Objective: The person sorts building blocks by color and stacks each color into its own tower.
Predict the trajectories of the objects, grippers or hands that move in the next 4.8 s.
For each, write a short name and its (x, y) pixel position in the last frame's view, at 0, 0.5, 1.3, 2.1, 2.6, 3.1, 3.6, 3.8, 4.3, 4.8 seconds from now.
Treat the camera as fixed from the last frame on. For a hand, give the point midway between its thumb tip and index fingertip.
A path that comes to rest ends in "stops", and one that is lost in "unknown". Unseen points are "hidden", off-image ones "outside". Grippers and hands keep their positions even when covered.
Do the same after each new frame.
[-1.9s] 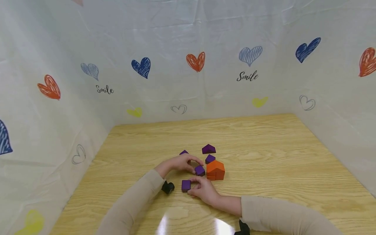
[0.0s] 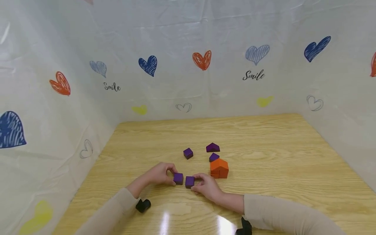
left hand: (174, 182) (178, 183) (178, 183) (178, 183) (178, 176) (183, 153) (188, 153) (188, 154) (186, 155) (183, 153)

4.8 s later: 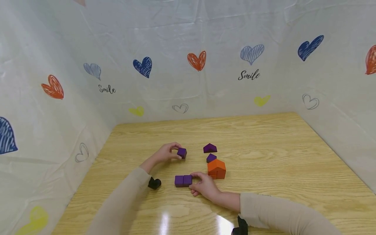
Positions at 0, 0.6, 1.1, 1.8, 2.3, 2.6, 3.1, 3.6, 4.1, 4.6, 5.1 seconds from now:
purple cube block: (182, 153) (181, 161) (183, 168) (178, 174) stops
left hand: (180, 155) (179, 164) (181, 171) (176, 178) (176, 180) (176, 181) stops

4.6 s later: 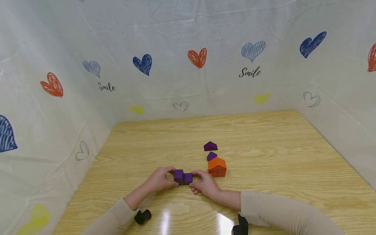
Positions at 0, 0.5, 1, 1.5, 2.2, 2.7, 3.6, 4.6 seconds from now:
right hand: (188, 181) (188, 181) (187, 181) (187, 181) (191, 162) (213, 148) (210, 155) (213, 151)

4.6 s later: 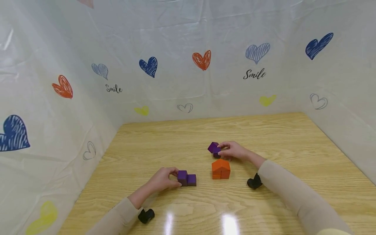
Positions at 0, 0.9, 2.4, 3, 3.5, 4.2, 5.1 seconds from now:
purple cube block: (216, 151) (218, 135) (191, 175) stops
right hand: (217, 152) (218, 136) (189, 177) (190, 177) (190, 180) (190, 181) (193, 177)

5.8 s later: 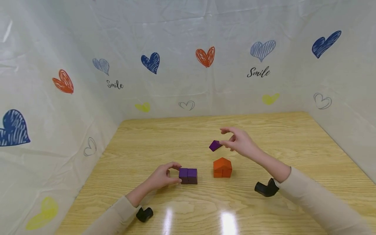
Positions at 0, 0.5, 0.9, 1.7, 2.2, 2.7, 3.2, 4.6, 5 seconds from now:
purple triangular roof block: (215, 146) (215, 146) (214, 145) (215, 145) (215, 142) (212, 139) (204, 148) (187, 170) (187, 170)
right hand: (218, 137) (218, 139) (213, 143) (214, 146) (214, 143) (212, 140) (203, 151) (184, 174) (184, 174)

